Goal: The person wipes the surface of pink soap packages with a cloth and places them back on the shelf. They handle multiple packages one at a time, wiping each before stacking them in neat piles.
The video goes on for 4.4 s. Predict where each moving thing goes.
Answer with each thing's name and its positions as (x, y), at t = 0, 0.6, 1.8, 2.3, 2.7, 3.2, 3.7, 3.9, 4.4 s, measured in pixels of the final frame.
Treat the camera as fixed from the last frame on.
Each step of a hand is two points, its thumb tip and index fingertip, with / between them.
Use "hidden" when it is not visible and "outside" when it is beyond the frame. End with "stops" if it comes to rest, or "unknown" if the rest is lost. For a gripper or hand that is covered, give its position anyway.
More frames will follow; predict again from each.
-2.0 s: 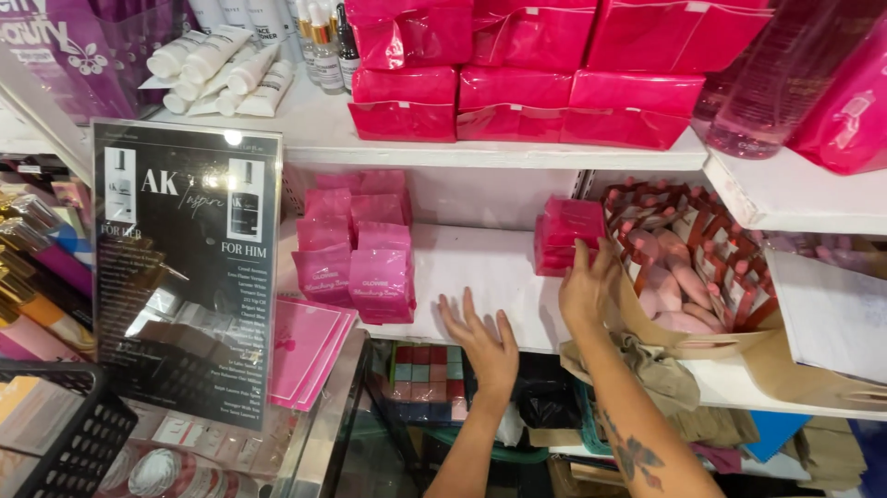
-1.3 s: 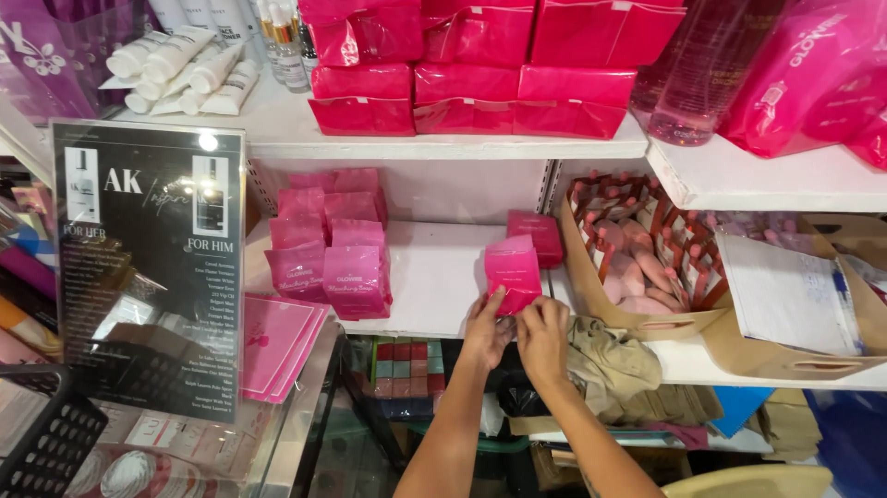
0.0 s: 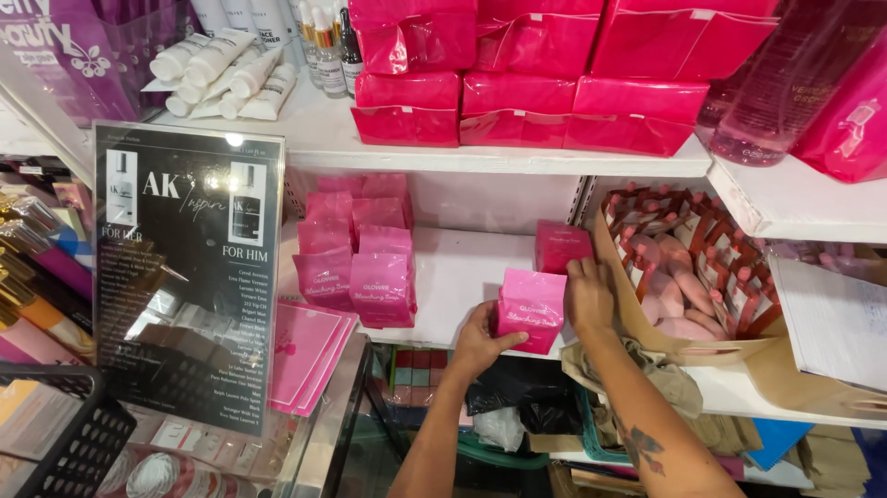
pink soap pouch: (563, 248) (552, 268) (548, 277) (542, 268) stops
left hand: (525, 335)/(502, 301) (531, 339)/(512, 296) (511, 327)/(497, 289) (515, 326)/(483, 284) (491, 331)/(462, 288) (409, 301)/(384, 270) (408, 296)/(371, 272) (417, 293)/(366, 273) (438, 299)/(398, 276)
right hand: (574, 278)/(572, 270) (567, 312)/(558, 297) (556, 316)/(569, 274) (543, 316)/(581, 266) (571, 301)/(600, 269) (405, 315)/(411, 273) (399, 311)/(404, 267) (400, 320)/(401, 278) (428, 322)/(432, 277)

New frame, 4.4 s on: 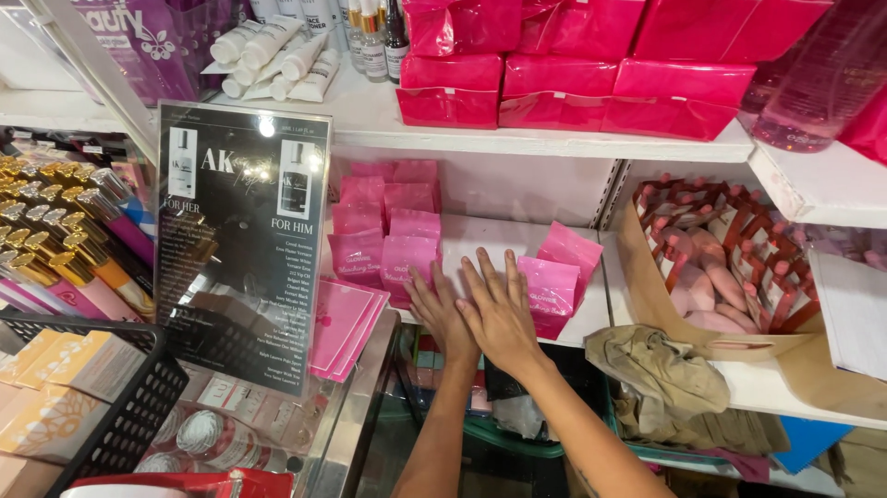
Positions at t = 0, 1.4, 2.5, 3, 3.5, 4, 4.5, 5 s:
pink soap pouch: (547, 295) (511, 250) (475, 209) stops
pink soap pouch: (571, 256) (519, 214) (475, 184) stops
pink soap pouch: (582, 26) (582, 26) (582, 26) (582, 26) (582, 26) (582, 26) outside outside
pink soap pouch: (723, 29) (723, 29) (723, 29) (723, 29) (723, 29) (723, 29) outside outside
left hand: (469, 285)/(431, 261) (494, 289)/(475, 260) (488, 254)/(467, 225) (498, 298)/(472, 267) (553, 253)/(534, 215) (615, 70)/outside (604, 15)/outside (619, 36)/outside
right hand: (461, 304)/(466, 261) (498, 284)/(541, 231) (469, 234)/(497, 187) (506, 302)/(529, 265) (574, 282)/(589, 225) (680, 71)/outside (657, 10)/outside outside

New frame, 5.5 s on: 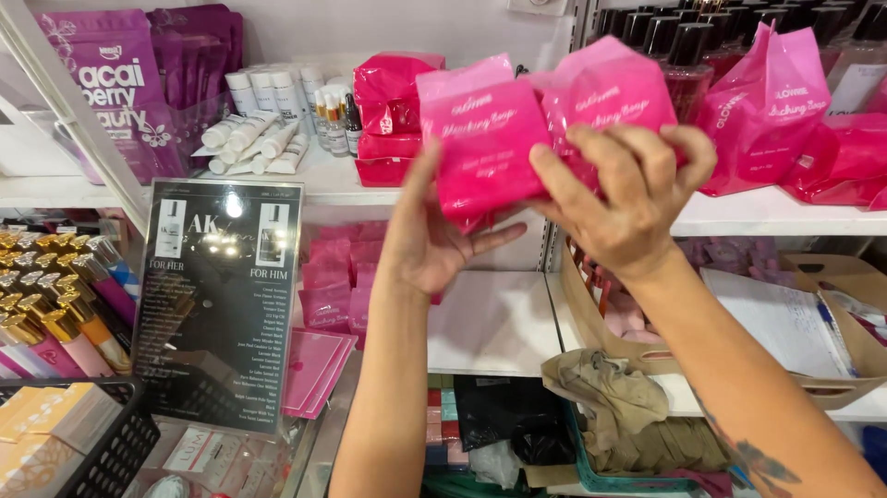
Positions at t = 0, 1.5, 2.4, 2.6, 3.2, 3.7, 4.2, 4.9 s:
pink soap pouch: (482, 141) (437, 311) (421, 281) (424, 280) (414, 276) (408, 282) stops
pink soap pouch: (613, 104) (467, 360) (426, 327) (426, 328) (417, 320) stops
pink soap pouch: (559, 159) (559, 159) (559, 159) (559, 159) (559, 159) (559, 159) (559, 159) (577, 159)
left hand: (418, 142)/(488, 149) (416, 321)/(418, 324) (418, 342)/(397, 323) (414, 341)/(397, 323) (411, 348)/(375, 332) (419, 342)/(371, 326) (460, 227)/(425, 185) (441, 195)/(440, 195)
right hand: (530, 203)/(544, 151) (458, 361)/(464, 316) (430, 345)/(448, 303) (431, 364)/(455, 298) (423, 357)/(438, 297) (436, 356)/(450, 298) (464, 198)/(478, 122) (500, 197)/(513, 149)

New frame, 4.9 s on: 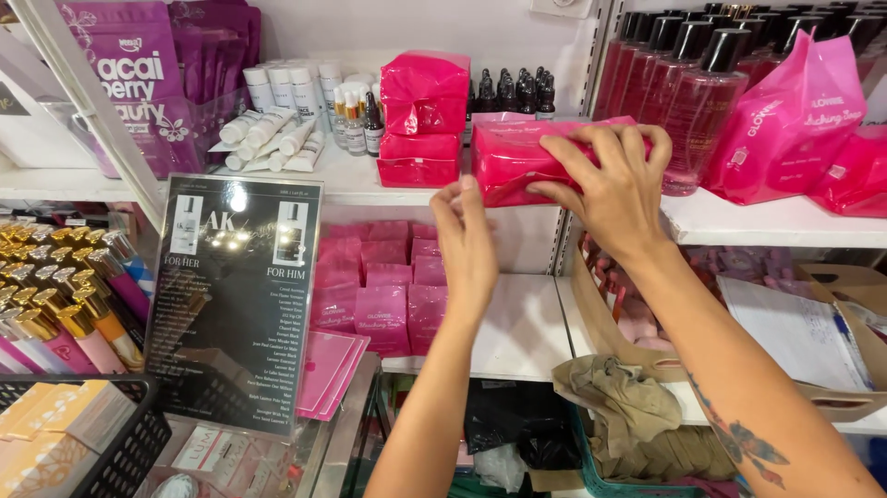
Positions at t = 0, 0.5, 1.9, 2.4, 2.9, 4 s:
pink soap pouch: (518, 160) (525, 170) (497, 322) (506, 296) (478, 281) (468, 261)
pink soap pouch: (607, 155) (613, 167) (534, 355) (514, 332) (486, 308) (470, 294)
left hand: (472, 184)/(467, 186) (504, 192)/(495, 172) (491, 339)/(486, 330) (476, 309)/(485, 310) (479, 322)/(454, 309) (480, 331)/(462, 318)
right hand: (534, 189)/(551, 139) (581, 202)/(614, 138) (536, 378)/(531, 338) (495, 358)/(524, 324) (476, 331)/(509, 301) (492, 345)/(509, 299)

